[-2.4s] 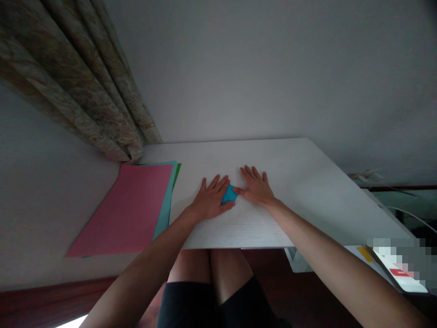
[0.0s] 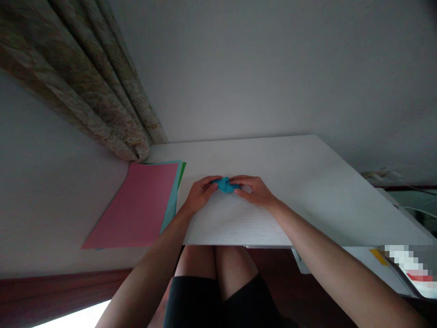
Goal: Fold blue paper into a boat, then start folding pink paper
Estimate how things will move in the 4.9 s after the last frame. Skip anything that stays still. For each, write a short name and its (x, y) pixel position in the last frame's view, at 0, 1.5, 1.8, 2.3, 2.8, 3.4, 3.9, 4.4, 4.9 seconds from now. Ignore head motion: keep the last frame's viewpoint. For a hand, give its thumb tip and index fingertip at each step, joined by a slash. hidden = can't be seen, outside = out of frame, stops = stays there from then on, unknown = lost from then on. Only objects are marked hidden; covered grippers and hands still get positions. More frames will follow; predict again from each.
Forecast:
left hand: (219, 184)/(222, 178) (218, 180)/(224, 175) (219, 186)/(225, 175) (221, 184)/(225, 177) (223, 184)/(224, 174) (220, 183)/(224, 177) (230, 185)/(229, 178) (231, 172)/(232, 175) (227, 171)/(228, 173)
right hand: (234, 191)/(228, 184) (233, 189)/(228, 182) (229, 194)/(230, 183) (234, 183)/(238, 182) (237, 184)/(230, 173) (240, 181)/(233, 171) (236, 176)/(235, 174) (239, 173)/(240, 178) (239, 173)/(239, 175)

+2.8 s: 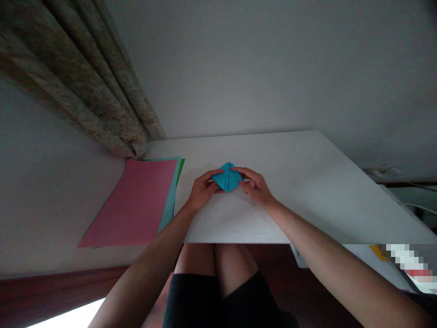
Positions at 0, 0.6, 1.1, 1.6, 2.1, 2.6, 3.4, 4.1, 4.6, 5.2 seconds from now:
blue folded paper boat: (227, 178) (229, 178) (232, 187) (234, 182) (232, 181) (234, 192) (233, 190) (226, 183) (226, 167) (234, 165)
left hand: (223, 181)/(224, 171) (220, 180)/(223, 174) (230, 183)/(229, 176) (231, 168)/(232, 172) (227, 168)/(228, 170) (238, 181)/(235, 179) (233, 176)/(231, 175) (217, 163)/(217, 168) (197, 156)/(200, 160) (218, 162)/(211, 152)
right hand: (237, 181)/(230, 170) (240, 179)/(233, 168) (236, 174)/(235, 171) (240, 170)/(240, 175) (240, 170)/(239, 171) (236, 176)/(236, 178) (237, 175)/(238, 177) (239, 178)/(242, 178) (248, 167)/(253, 168) (250, 164)/(253, 169)

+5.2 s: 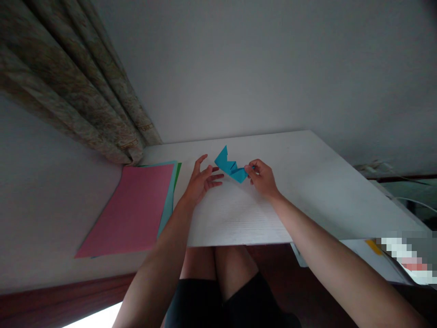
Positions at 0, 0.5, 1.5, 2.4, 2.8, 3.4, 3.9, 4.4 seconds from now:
blue folded paper boat: (230, 168) (228, 183) (228, 186) (231, 184) (227, 185) (227, 186) (228, 189) (234, 169)
left hand: (214, 165)/(207, 155) (220, 173)/(213, 174) (223, 180)/(219, 181) (226, 196)/(229, 195) (220, 186)/(218, 188) (221, 187)/(214, 189) (221, 192)/(217, 193) (211, 160)/(206, 153)
right hand: (245, 166)/(249, 171) (241, 171)/(247, 175) (233, 185)/(237, 185) (231, 195)/(232, 194) (231, 181)/(232, 184) (232, 183)/(236, 187) (234, 186)/(239, 189) (239, 160)/(248, 169)

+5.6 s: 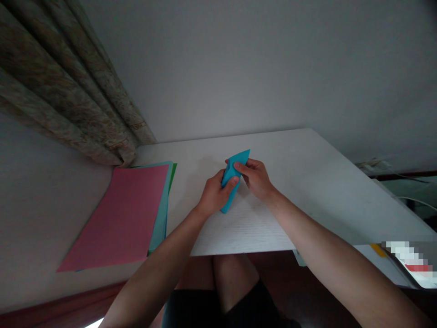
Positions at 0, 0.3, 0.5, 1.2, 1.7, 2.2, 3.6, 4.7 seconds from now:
blue folded paper boat: (234, 178) (236, 171) (236, 169) (221, 171) (225, 179) (221, 175) (226, 171) (223, 183)
left hand: (237, 177)/(234, 177) (236, 174)/(237, 186) (234, 176)/(237, 183) (215, 173)/(227, 166) (220, 179)/(228, 180) (220, 175)/(220, 173) (218, 174)/(218, 170) (219, 177)/(220, 180)
right hand: (234, 163)/(231, 166) (240, 161)/(238, 165) (241, 161)/(239, 163) (231, 172)/(232, 155) (232, 182)/(226, 180) (227, 175)/(224, 175) (228, 171)/(232, 167) (236, 175)/(236, 169)

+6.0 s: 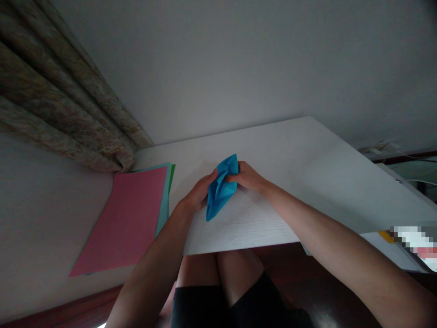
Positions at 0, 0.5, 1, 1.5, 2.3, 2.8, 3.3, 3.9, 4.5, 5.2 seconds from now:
blue folded paper boat: (222, 186) (220, 175) (222, 178) (226, 178) (222, 180) (222, 176) stops
left hand: (221, 171)/(226, 182) (219, 174)/(220, 181) (227, 178)/(229, 178) (218, 179)/(220, 164) (246, 203)/(234, 179) (202, 175)/(201, 166) (204, 178)/(205, 179) (211, 184)/(215, 187) (215, 184)/(218, 183) (219, 183)/(218, 180)
right hand: (224, 181)/(221, 176) (226, 161)/(226, 168) (226, 161)/(228, 169) (237, 167)/(236, 162) (227, 178)/(227, 165) (244, 163)/(241, 154) (243, 174)/(241, 175) (228, 182)/(225, 183) (224, 183)/(225, 187) (230, 171)/(230, 175)

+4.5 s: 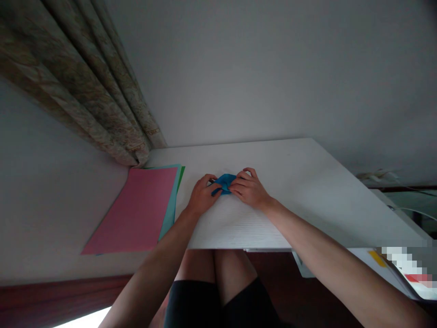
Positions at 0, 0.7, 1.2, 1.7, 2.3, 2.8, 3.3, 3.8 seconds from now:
blue folded paper boat: (226, 183) (228, 181) (228, 182) (234, 183) (233, 181) (233, 181) (270, 153) (272, 139)
left hand: (220, 188)/(223, 187) (224, 187)/(223, 184) (224, 192)/(224, 189) (212, 173)/(211, 171) (213, 185)/(214, 183) (215, 184)/(216, 179) (212, 180)/(208, 173) (212, 180)/(210, 175)
right hand: (229, 188)/(228, 192) (235, 177)/(235, 181) (229, 174)/(231, 177) (260, 160)/(254, 159) (258, 180)/(253, 180) (243, 190)/(238, 183) (271, 159)/(267, 158) (275, 144)/(272, 147)

